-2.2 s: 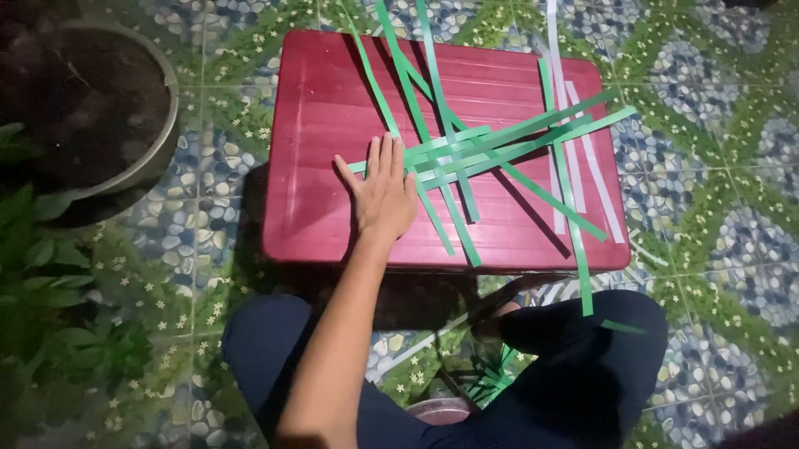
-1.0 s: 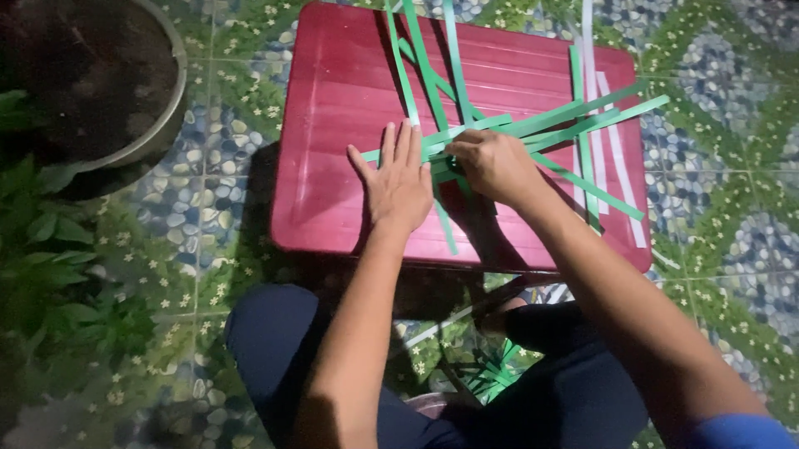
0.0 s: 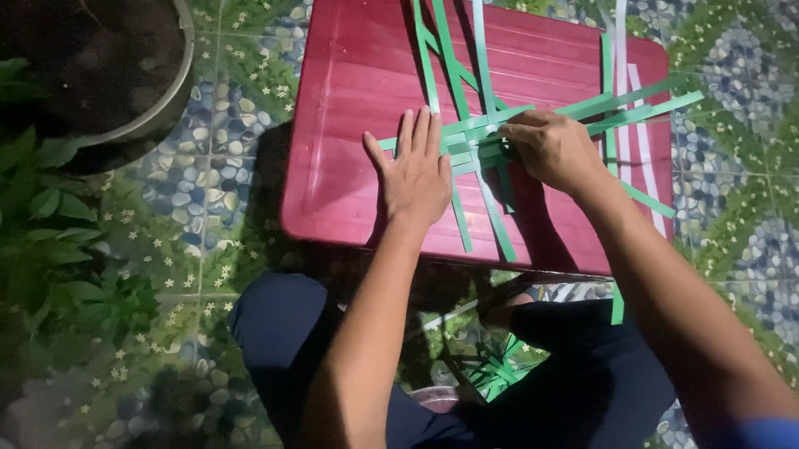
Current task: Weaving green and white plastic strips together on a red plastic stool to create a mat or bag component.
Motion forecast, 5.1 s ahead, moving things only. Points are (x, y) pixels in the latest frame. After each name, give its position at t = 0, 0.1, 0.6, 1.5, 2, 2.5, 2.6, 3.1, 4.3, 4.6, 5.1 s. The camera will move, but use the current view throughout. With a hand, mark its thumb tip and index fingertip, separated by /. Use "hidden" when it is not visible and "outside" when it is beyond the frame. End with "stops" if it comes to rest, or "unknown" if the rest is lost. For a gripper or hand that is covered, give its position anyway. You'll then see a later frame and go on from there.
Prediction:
green plastic strip: hidden hidden hidden hidden hidden hidden hidden hidden (598, 216) (588, 239) (593, 267)
right hand: (510, 134)/(498, 138) (503, 138)/(491, 139) (509, 140)/(498, 142) (510, 130)/(499, 130) (500, 128)/(485, 130) (503, 131)/(489, 132) (500, 131)/(485, 131) (502, 133)/(487, 132) (512, 188)/(519, 162) (500, 188)/(511, 171) (502, 227)/(505, 203)

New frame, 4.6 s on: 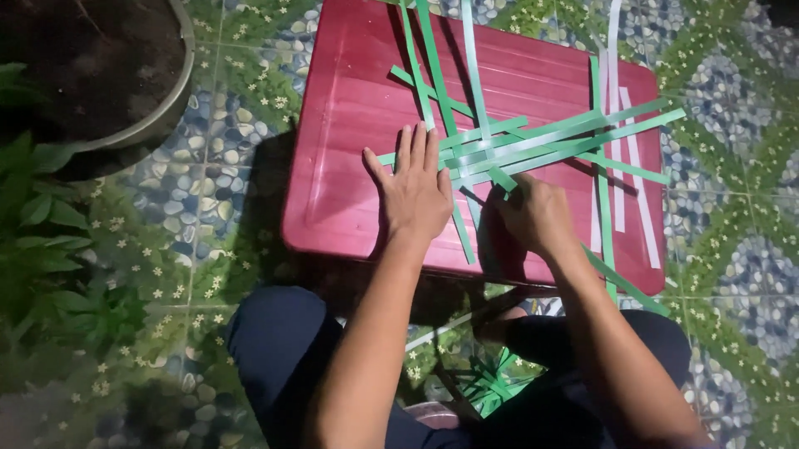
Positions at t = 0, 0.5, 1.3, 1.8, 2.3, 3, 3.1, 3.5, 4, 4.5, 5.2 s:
woven green strip lattice: (467, 156) (466, 156) (463, 153) (452, 153) (447, 152) (455, 150) stops
green plastic strip: (586, 254) (591, 281) (568, 218) (557, 213) (455, 123) (462, 116) (470, 120) (468, 125) (472, 118) (558, 179) (575, 168)
right hand: (499, 203)/(509, 186) (502, 242)/(504, 218) (455, 172)/(482, 138) (433, 176)/(472, 140) (422, 181)/(471, 140) (445, 170)/(476, 143) (458, 164)/(480, 145) (458, 168)/(476, 149) (466, 170)/(477, 143) (466, 170)/(473, 137) (458, 178)/(453, 127)

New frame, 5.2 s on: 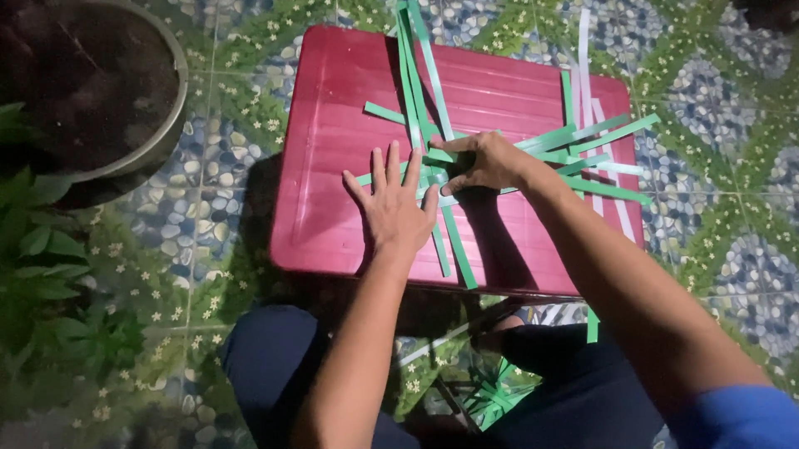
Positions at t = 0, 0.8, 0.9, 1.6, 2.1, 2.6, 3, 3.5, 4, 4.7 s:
woven green strip lattice: (436, 172) (434, 172) (438, 173) (442, 173) (444, 172) (446, 173) (448, 171) stops
green plastic strip: (552, 180) (550, 188) (553, 190) (560, 194) (553, 193) (556, 196) (557, 195) (562, 198) (567, 182) (576, 188)
left hand: (435, 186)/(417, 151) (436, 184)/(416, 151) (436, 185)/(418, 152) (441, 182)/(433, 138) (440, 182)/(441, 147) (457, 173)/(438, 134) (455, 171)/(439, 135) (460, 172)/(434, 146) (452, 178)/(437, 139) (452, 175)/(437, 140)
right hand: (441, 194)/(435, 145) (445, 195)/(441, 154) (444, 193)/(442, 155) (445, 196)/(449, 164) (442, 197)/(447, 165) (446, 188)/(452, 164) (445, 190)/(450, 165) (456, 191)/(444, 147) (478, 190)/(472, 161) (474, 195)/(466, 149)

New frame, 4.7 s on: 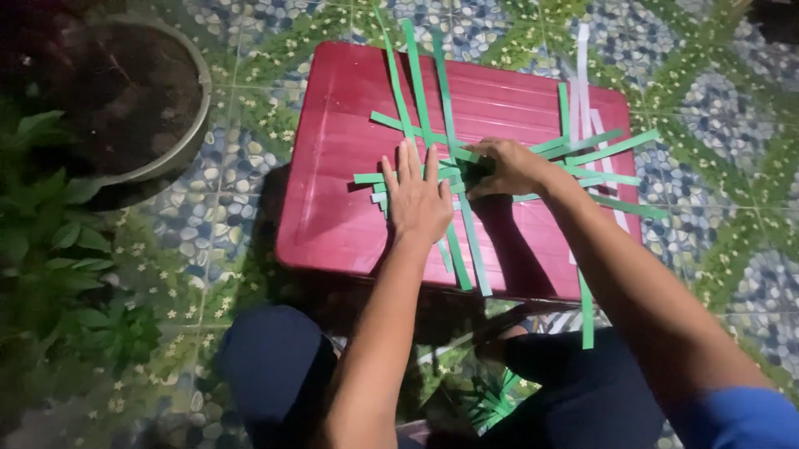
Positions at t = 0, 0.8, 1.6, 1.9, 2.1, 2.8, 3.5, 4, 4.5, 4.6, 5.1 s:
green plastic strip: (569, 191) (560, 182) (553, 155) (558, 153) (562, 141) (580, 131) (574, 137) (552, 168) (577, 154) (636, 130) (750, 153)
green plastic strip: (503, 153) (503, 153) (505, 155) (507, 153) (522, 142) (549, 120) stops
left hand: (448, 178)/(434, 144) (453, 179)/(437, 143) (457, 188)/(442, 145) (457, 189)/(442, 146) (461, 185)/(443, 146) (463, 181)/(442, 145) stops
right hand: (470, 197)/(464, 154) (459, 194)/(446, 150) (456, 147)/(461, 135) (451, 153)/(459, 137) (469, 138)/(478, 124) (509, 204)/(481, 144) (494, 196)/(477, 151) (478, 227)/(467, 206) (567, 152)/(544, 144) (698, 93)/(652, 138) (636, 77)/(625, 79)

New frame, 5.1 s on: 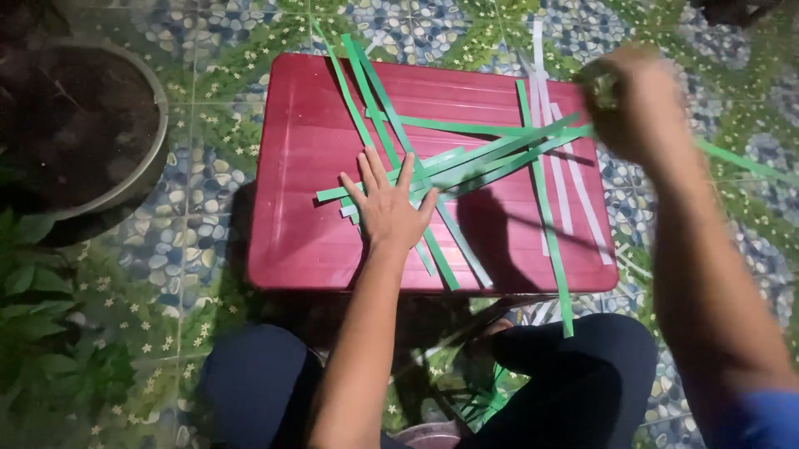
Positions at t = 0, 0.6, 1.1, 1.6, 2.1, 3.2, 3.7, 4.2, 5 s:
green plastic strip: (697, 143) (637, 115) (629, 179) (598, 277) (572, 299) (573, 276) (584, 256) (560, 267) (556, 285)
green plastic strip: (502, 131) (628, 116) (660, 250) (687, 358) (654, 380) (572, 261) (593, 233) (543, 234) hidden
right hand: (587, 78)/(577, 80) (556, 81)/(562, 93) (624, 181)/(628, 182) (569, 280)/(569, 263) (555, 297)/(557, 280) (569, 273)/(563, 254) (580, 248)/(573, 255) (530, 244)/(524, 254) (536, 272)/(525, 239)

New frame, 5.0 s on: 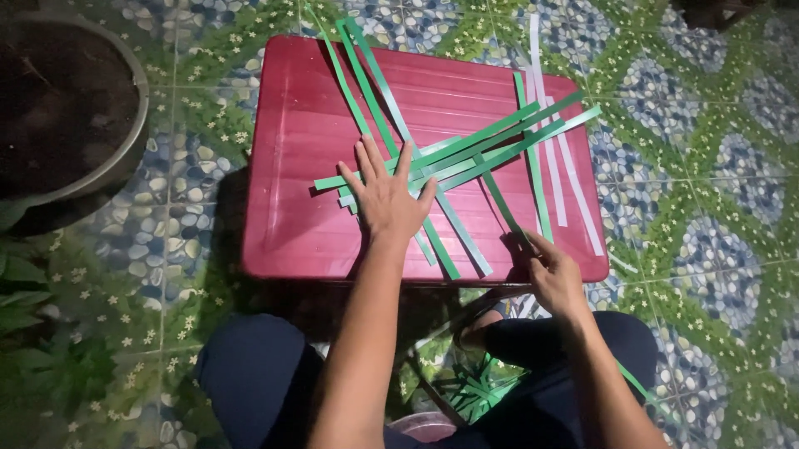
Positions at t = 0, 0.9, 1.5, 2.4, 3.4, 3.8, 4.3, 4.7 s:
green plastic strip: (549, 274) (562, 190) (691, 132) (545, 244) (519, 234) (519, 240) (509, 239) (495, 201)
right hand: (530, 262)/(519, 230) (547, 176)/(548, 162) (689, 126)/(676, 126) (514, 181)/(512, 173) (485, 169)/(484, 151) (487, 179)/(486, 163) (461, 172)/(467, 159) (472, 176)/(471, 170)

